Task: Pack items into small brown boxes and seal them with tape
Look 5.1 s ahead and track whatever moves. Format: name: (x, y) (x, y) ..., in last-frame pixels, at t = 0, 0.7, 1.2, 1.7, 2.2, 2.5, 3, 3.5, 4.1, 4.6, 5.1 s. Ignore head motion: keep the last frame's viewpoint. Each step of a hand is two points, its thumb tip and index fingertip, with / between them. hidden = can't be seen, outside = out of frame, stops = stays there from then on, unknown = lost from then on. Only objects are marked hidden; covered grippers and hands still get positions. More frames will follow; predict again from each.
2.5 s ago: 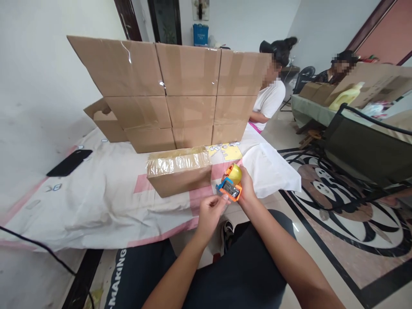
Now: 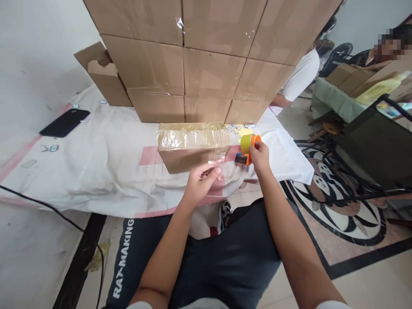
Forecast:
orange and blue tape dispenser: (247, 149) (254, 142) (262, 143) (260, 144) stops
small brown box with shiny taped top: (193, 147) (193, 147) (193, 147) (193, 147) (193, 147) (193, 147) (193, 147) (196, 142) (197, 141) (211, 144) (363, 107)
strip of clear tape: (216, 161) (217, 164) (219, 166) (247, 168) (230, 168) (232, 162) (223, 135) (203, 133) (206, 136) hidden hidden
left hand: (221, 168)/(224, 159) (218, 166)/(221, 160) (218, 167)/(221, 161) (253, 170)/(253, 153) (236, 170)/(234, 157) (231, 166)/(232, 158) (208, 157)/(203, 148) (208, 152)/(213, 146) (210, 155)/(211, 140) (211, 155)/(218, 144) (225, 172)/(228, 167)
right hand: (250, 147)/(250, 146) (252, 138)/(262, 134) (267, 136)/(274, 133) (267, 139)/(274, 132) (260, 138)/(272, 133) (245, 146)/(242, 142) (232, 133)/(231, 137) (208, 124)/(209, 122) (222, 131)/(219, 122) (222, 168)/(227, 137) (320, 132)/(360, 127)

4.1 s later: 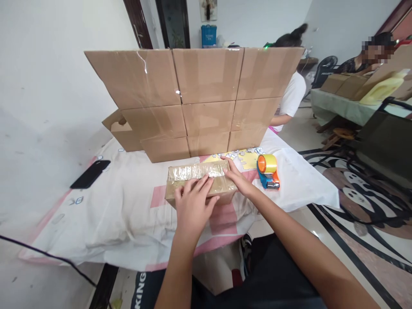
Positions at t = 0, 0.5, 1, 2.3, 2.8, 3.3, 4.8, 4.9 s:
small brown box with shiny taped top: (201, 183) (212, 184) (348, 133) (277, 129) stops
small brown box with notched flaps: (124, 131) (124, 131) (124, 131) (124, 131) (121, 125) stops
left hand: (215, 194)/(213, 178) (216, 194)/(221, 183) (234, 207)/(237, 200) (149, 180)/(153, 185) (135, 138)/(108, 135) (137, 138)/(112, 133) (137, 142)/(108, 133) (136, 143)/(107, 133)
right hand: (223, 169)/(220, 158) (229, 206)/(229, 173) (325, 155)/(368, 146) (213, 132)/(213, 123) unknown

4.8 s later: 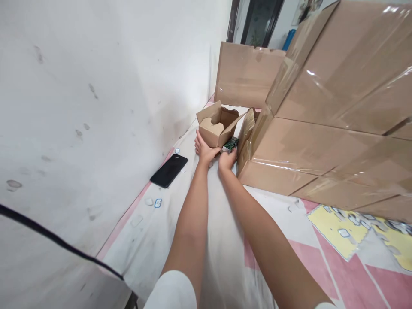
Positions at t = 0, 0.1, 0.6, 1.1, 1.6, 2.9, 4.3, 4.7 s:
small brown box with notched flaps: (218, 125) (217, 125) (209, 117) (275, 184) outside hidden hidden hidden
green and white drink carton: (230, 145) (229, 145) (223, 140) (264, 204) hidden hidden (328, 302) outside
left hand: (218, 149)/(196, 130) (216, 149)/(195, 129) (206, 143)/(179, 119) unknown
right hand: (228, 154)/(233, 147) (227, 155)/(231, 147) (221, 141)/(224, 141) (243, 228)/(258, 189) unknown

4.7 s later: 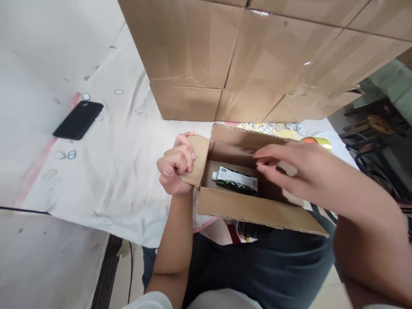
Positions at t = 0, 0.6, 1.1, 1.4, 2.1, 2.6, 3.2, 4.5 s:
orange and blue tape dispenser: (315, 144) (315, 144) (315, 144) (315, 144) (312, 161) (301, 173) (341, 194) (347, 201)
small brown box with notched flaps: (248, 183) (259, 197) (266, 200) (258, 193) (257, 189) (282, 202) (270, 190) (261, 188)
left hand: (163, 168)/(182, 175) (202, 144)/(220, 156) (188, 147)/(214, 160) (220, 175)/(226, 177) (221, 177)/(230, 180) (276, 208)/(281, 188) (274, 200)/(281, 180) (339, 224)/(326, 233)
right hand: (259, 168)/(256, 165) (299, 168)/(278, 167) (291, 211)/(304, 158) (283, 184)/(295, 148) (315, 157)/(316, 152) (309, 164)/(297, 162) (393, 190)/(347, 178) (397, 221)/(328, 204)

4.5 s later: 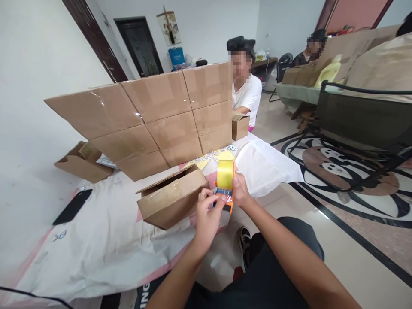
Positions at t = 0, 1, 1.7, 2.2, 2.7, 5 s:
orange and blue tape dispenser: (225, 179) (236, 170) (236, 173) (234, 181) hidden (233, 187)
left hand: (224, 196)/(226, 206) (223, 200)/(227, 208) (224, 194)/(224, 207) (226, 197)/(224, 211) (231, 202)/(225, 213) (223, 199)/(225, 214)
right hand: (234, 177)/(223, 186) (246, 154)/(234, 160) (249, 156)/(236, 160) (247, 158)/(232, 165) unknown

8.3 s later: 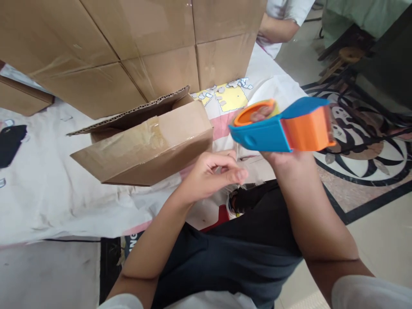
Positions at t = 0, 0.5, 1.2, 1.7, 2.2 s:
orange and blue tape dispenser: (280, 126) (252, 113) (244, 112) (220, 109) (220, 109)
small brown box with notched flaps: (145, 142) (145, 142) (145, 142) (145, 142) (154, 139)
strip of clear tape: (250, 172) (226, 163) (200, 161) (186, 154) (202, 139)
left hand: (253, 172)/(242, 186) (226, 156)/(225, 162) (195, 166)/(202, 136) (179, 152)/(188, 136) (135, 142)/(139, 103)
right hand: (281, 98)/(264, 114) (273, 88)/(251, 98) (268, 88)/(261, 97) (195, 157)/(201, 172) (211, 153)/(214, 171)

